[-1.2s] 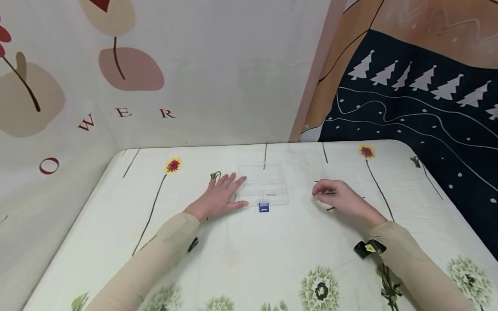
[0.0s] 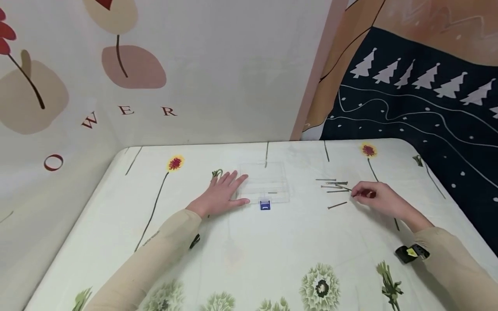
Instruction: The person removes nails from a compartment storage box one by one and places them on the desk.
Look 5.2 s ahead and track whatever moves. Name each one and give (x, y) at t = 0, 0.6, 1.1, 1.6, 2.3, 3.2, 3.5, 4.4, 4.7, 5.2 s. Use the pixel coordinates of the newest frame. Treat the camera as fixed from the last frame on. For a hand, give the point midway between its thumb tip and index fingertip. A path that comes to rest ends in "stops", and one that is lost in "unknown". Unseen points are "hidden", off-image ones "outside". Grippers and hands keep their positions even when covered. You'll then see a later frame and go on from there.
right hand: (347, 198) (352, 200) (348, 190) (330, 186) (302, 188) (277, 190) (273, 192) (269, 197) (270, 200) (272, 203)

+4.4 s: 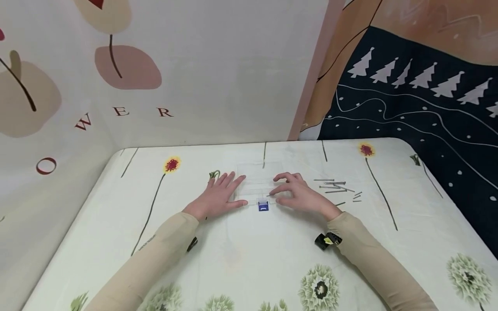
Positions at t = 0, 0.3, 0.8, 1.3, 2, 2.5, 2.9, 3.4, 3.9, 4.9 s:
short metal nail: (271, 195) (272, 198) (274, 200) (276, 202) (277, 201) (277, 200) (278, 199) (281, 192) (288, 188) (328, 193)
right hand: (267, 198) (268, 201) (270, 204) (271, 206) (272, 205) (272, 203) (272, 202) (275, 193) (282, 188) (322, 196)

